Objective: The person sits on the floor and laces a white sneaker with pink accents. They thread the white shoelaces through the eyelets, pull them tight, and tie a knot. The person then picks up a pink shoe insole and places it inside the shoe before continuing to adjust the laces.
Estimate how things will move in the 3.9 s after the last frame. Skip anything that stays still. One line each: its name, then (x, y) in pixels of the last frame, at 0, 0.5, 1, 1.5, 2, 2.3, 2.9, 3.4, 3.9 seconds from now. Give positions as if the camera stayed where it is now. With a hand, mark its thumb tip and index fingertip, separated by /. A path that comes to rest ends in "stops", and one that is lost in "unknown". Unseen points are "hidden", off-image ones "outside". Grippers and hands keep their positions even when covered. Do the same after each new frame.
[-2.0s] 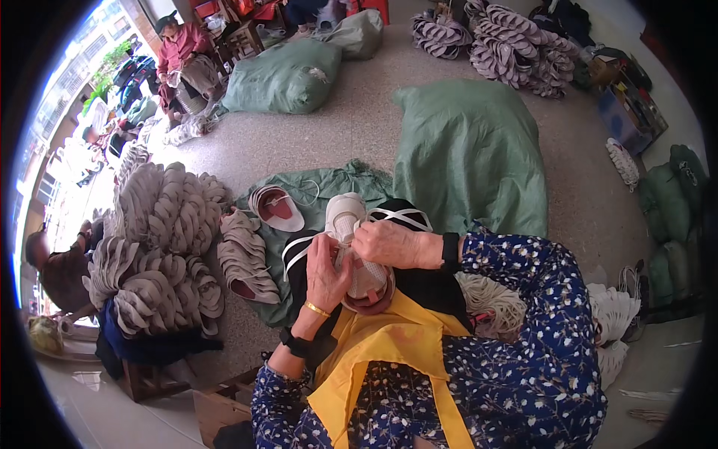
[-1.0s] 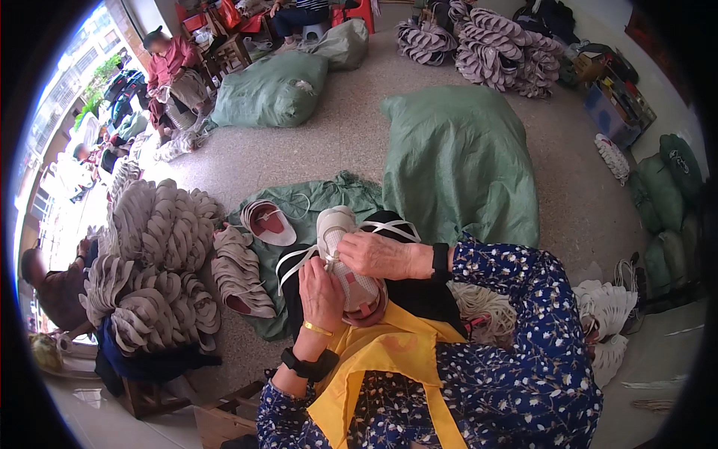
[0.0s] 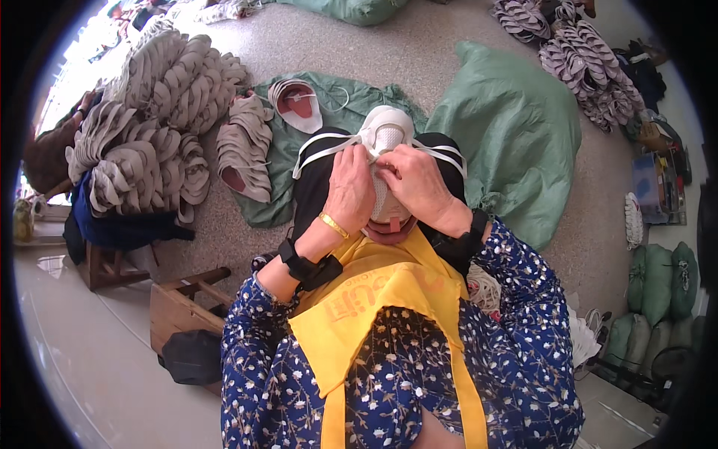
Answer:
white sneaker with pink accents: (387, 171) (388, 168) (391, 168) (389, 165) (387, 165) (392, 169) (411, 179) stops
white shoelace: (371, 152) (376, 153) (375, 148) (372, 146) (385, 162) (406, 168) (428, 142) (437, 129) (430, 133)
left hand: (365, 175)/(367, 158) (369, 170)/(373, 154) (370, 163)/(372, 154) (367, 162)/(369, 155) (367, 161)/(365, 157) (368, 163)/(368, 158) (422, 130)/(421, 133) (437, 124)/(434, 134) (431, 120)/(429, 129)
right hand: (381, 171)/(382, 166) (384, 165)/(385, 160) (378, 164)/(381, 157) (380, 172)/(379, 165) (389, 190)/(393, 184) (452, 229)/(455, 227) (462, 125)/(454, 110) (451, 85)/(441, 84) (443, 106)/(432, 106)

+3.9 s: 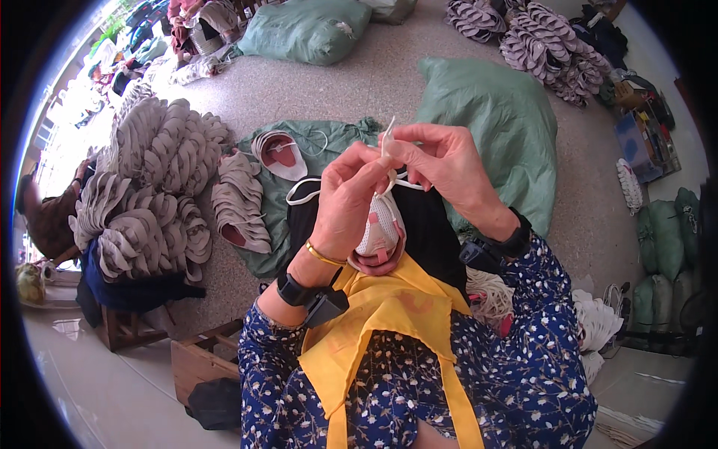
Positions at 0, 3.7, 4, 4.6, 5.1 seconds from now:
white sneaker with pink accents: (379, 220) (379, 220) (379, 220) (379, 220) (369, 205)
white shoelace: (387, 171) (380, 185) (353, 200) (362, 202) (364, 201)
left hand: (384, 158)/(385, 167) (339, 224)/(323, 215) (271, 241)/(262, 244) (335, 200)/(327, 196) (353, 198)/(344, 197)

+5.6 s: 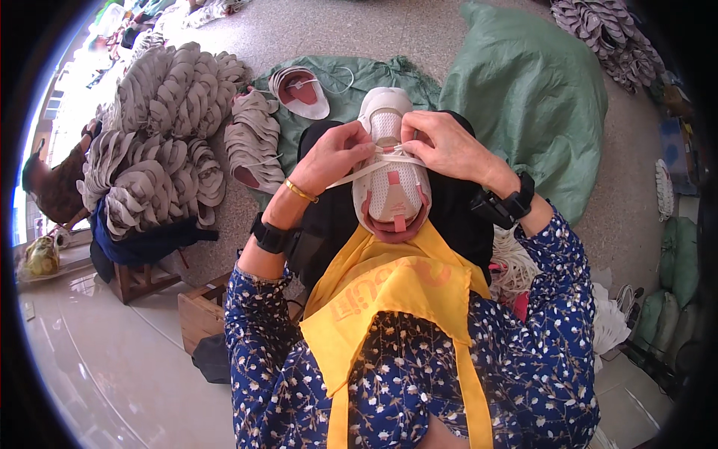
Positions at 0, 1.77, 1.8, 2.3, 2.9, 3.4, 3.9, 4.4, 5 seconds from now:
left hand: (373, 147)/(366, 151) (367, 152)/(369, 145) (368, 153)/(369, 146) (375, 170)/(363, 166) (356, 183)/(343, 176) (340, 181)/(331, 183) (279, 192)/(271, 192) (203, 210)/(199, 214) (171, 224)/(169, 227)
right hand: (409, 144)/(412, 140) (449, 178)/(447, 177) (449, 178)/(447, 177) (412, 171)/(425, 163) (411, 165)/(415, 161) (450, 165)/(449, 162) (533, 180)/(533, 177) (576, 188)/(575, 186) (589, 195)/(587, 193)

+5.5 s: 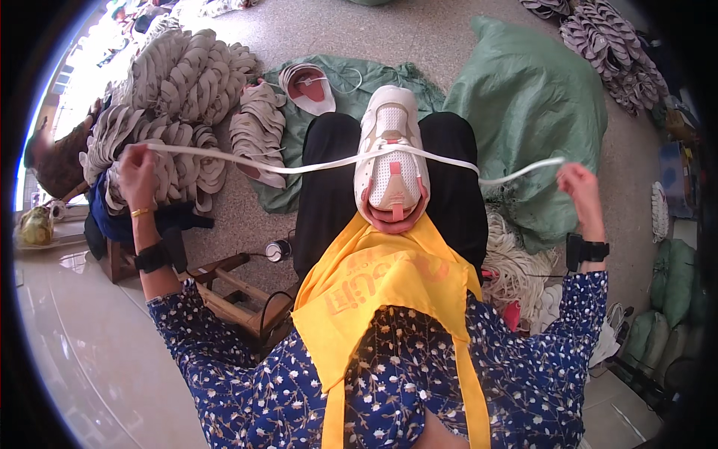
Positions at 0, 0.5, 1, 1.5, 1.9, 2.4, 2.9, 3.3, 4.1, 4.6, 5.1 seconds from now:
left hand: (152, 153)/(153, 152) (340, 201)/(332, 203) (347, 153)/(341, 156) (354, 152)/(347, 154) (363, 148)/(354, 147) (359, 154)/(351, 153) (374, 149)/(372, 148) (365, 150)/(360, 148) (378, 167)/(367, 151) (371, 167)/(369, 146) (370, 164)/(364, 149)
right hand: (565, 170)/(561, 171) (442, 170)/(444, 175) (425, 139)/(424, 136) (419, 144)/(422, 141) (416, 147)/(422, 145) (416, 147)/(426, 146) (415, 147)/(420, 145) (413, 148)/(420, 145) (424, 158)/(419, 146) (421, 163)/(416, 156) (389, 191)/(389, 180)

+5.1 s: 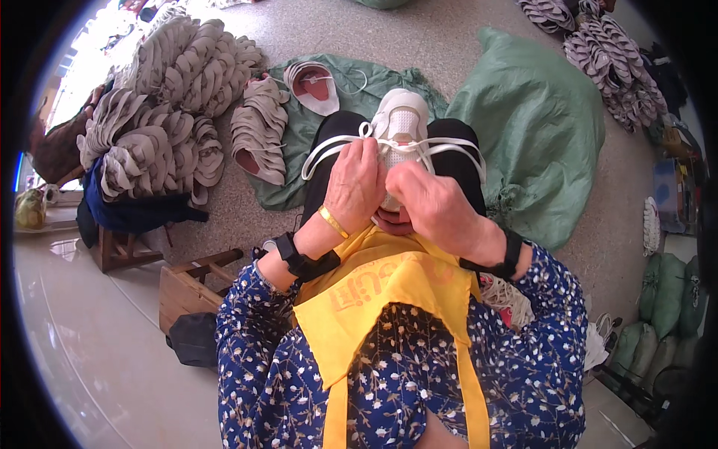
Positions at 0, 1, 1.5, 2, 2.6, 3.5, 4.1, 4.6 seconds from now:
left hand: (379, 167)/(374, 152) (376, 160)/(375, 154) (412, 165)/(413, 154) (283, 147)/(277, 159) (353, 174)/(356, 152) (385, 161)/(372, 158) (388, 164)/(379, 151) (392, 172)/(375, 162)
right hand: (399, 195)/(399, 184) (449, 165)/(456, 169) (413, 117)/(416, 130) (511, 165)/(511, 168) (491, 170)/(484, 167) (440, 170)/(446, 177) (475, 171)/(477, 166) (406, 149)/(411, 148)

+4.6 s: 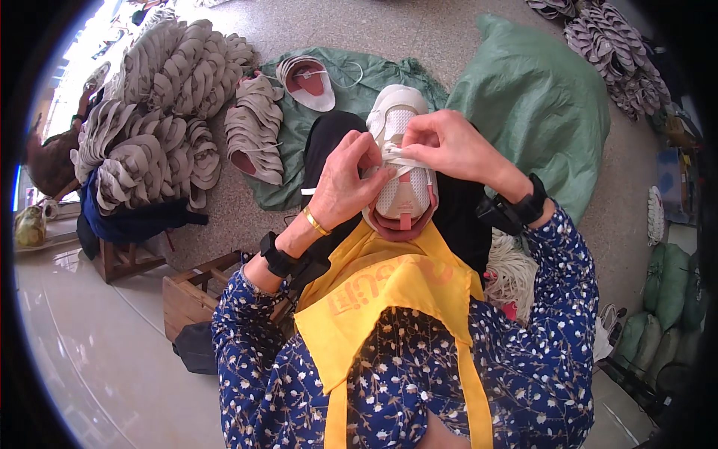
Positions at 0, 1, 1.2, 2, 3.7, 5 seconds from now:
left hand: (390, 173)/(371, 163) (293, 193)/(277, 188) (303, 198)/(290, 194) (250, 189)/(243, 189) (207, 145)/(207, 148) (363, 156)/(359, 158)
right hand: (404, 148)/(409, 146) (429, 165)/(430, 148) (442, 180)/(440, 164) (509, 184)/(509, 181) (557, 136)/(548, 129) (426, 162)/(431, 161)

